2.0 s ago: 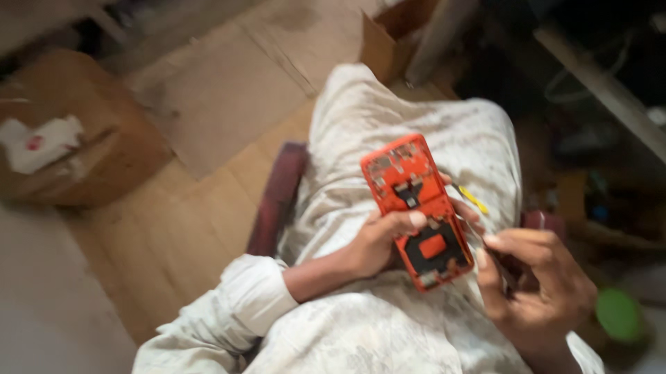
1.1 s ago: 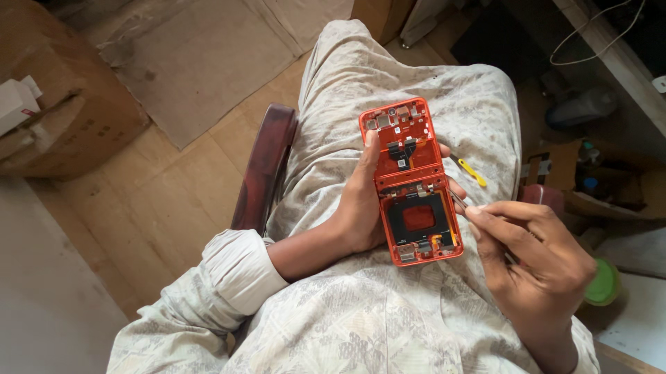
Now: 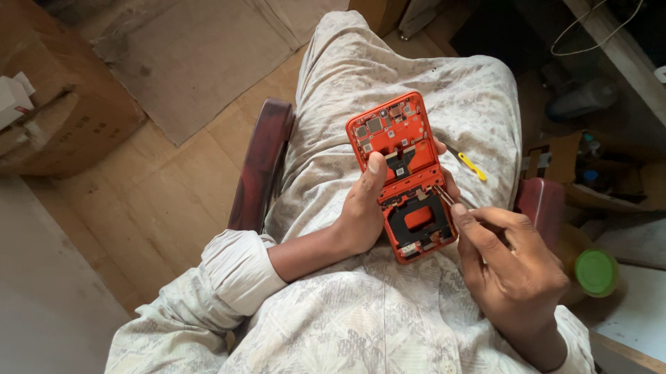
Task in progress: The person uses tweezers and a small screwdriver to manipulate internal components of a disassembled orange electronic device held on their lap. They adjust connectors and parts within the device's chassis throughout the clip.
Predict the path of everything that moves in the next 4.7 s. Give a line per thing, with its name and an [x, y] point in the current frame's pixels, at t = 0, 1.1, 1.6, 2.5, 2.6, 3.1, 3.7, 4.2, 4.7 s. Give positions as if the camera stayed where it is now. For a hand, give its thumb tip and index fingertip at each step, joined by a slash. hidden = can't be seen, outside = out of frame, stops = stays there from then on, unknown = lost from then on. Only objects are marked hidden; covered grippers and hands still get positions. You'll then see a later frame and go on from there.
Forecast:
left hand: [370, 153]/[435, 153] [367, 151]/[430, 147] [367, 149]/[426, 147] [375, 148]/[432, 148] [377, 149]/[433, 150] [382, 148]/[436, 147] [387, 149]/[433, 147] [386, 149]/[432, 146] [384, 142]/[434, 143]
right hand: [460, 225]/[459, 209] [451, 217]/[453, 204] [451, 216]/[450, 199] [464, 208]/[452, 187] [458, 211]/[453, 191] [459, 207]/[463, 192] [459, 209]/[462, 196] [457, 213]/[458, 186] [472, 201]/[464, 183]

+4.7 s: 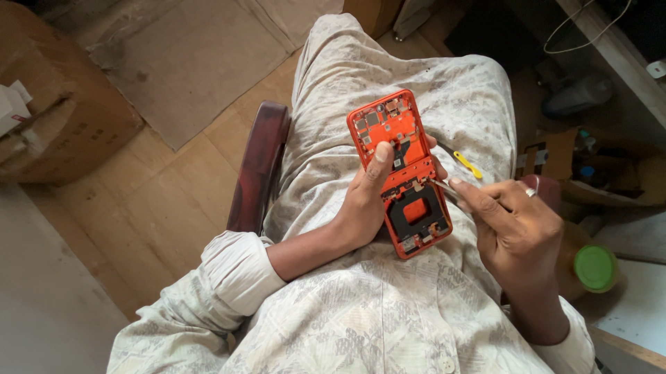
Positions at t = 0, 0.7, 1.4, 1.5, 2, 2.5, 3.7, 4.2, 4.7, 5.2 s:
metal tweezers: [457, 196] [456, 198] [479, 199] [485, 198] [458, 207] [451, 207] [453, 204] stops
left hand: [379, 143]/[429, 142] [380, 145]/[429, 146] [377, 140]/[431, 143] [378, 141]/[433, 143] [423, 206]/[435, 144] [428, 202]/[432, 146] [434, 202]/[439, 156] [431, 201]/[438, 154] [429, 200]/[431, 142] [431, 196]/[431, 141]
right hand: [467, 199]/[459, 182] [455, 203]/[462, 186] [475, 202]/[479, 187] [479, 202]/[488, 190] [459, 211]/[461, 199] [449, 212]/[456, 200] [457, 209]/[457, 191] [458, 206]/[461, 189] [458, 205]/[466, 186] [459, 205]/[467, 196]

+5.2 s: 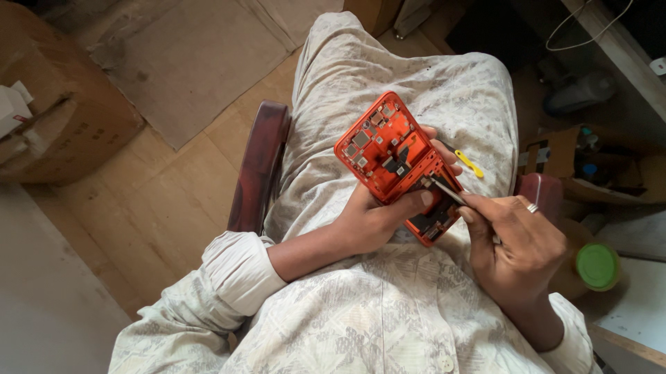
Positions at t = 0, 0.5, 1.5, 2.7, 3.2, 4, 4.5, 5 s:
left hand: [432, 196]/[433, 141] [429, 197]/[432, 140] [428, 193]/[428, 140] [431, 191]/[429, 138] [430, 191]/[429, 139] [432, 189]/[443, 158] [430, 193]/[433, 137] [430, 193]/[435, 135]
right hand: [460, 204]/[469, 195] [455, 203]/[464, 198] [448, 206]/[453, 191] [448, 203]/[458, 182] [452, 197]/[460, 188] [451, 197]/[453, 179] [460, 199]/[455, 182] [456, 194]/[460, 184]

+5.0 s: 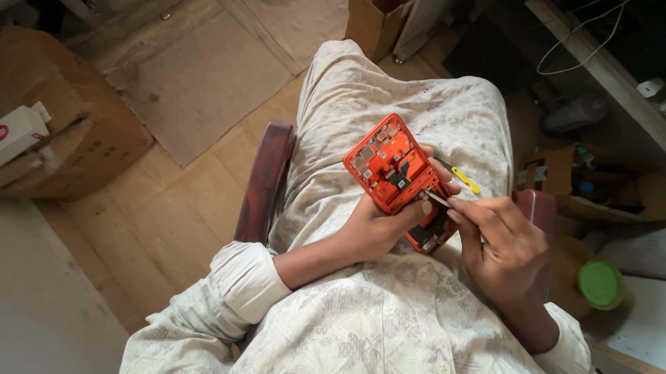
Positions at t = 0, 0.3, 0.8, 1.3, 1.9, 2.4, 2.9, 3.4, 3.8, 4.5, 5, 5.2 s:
right hand: [452, 208]/[456, 198] [448, 215]/[457, 205] [449, 217]/[453, 202] [451, 212]/[462, 201] [451, 213]/[460, 204] stops

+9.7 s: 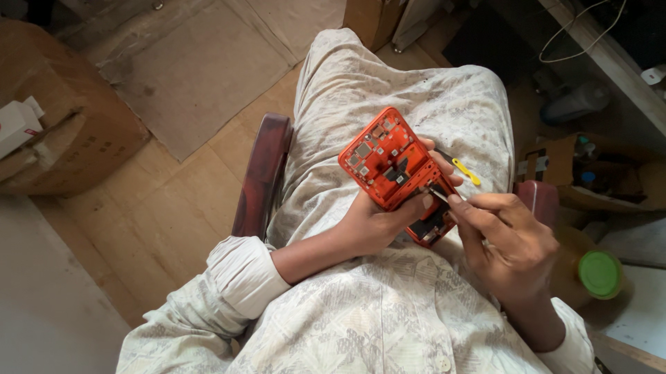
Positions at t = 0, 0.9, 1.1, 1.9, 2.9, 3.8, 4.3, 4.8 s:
left hand: [429, 198]/[433, 154] [432, 197]/[435, 145] [431, 198]/[434, 151] [432, 198]/[433, 150] [431, 207]/[434, 152] [428, 206]/[438, 151] [430, 207]/[442, 166] [428, 207]/[445, 181]

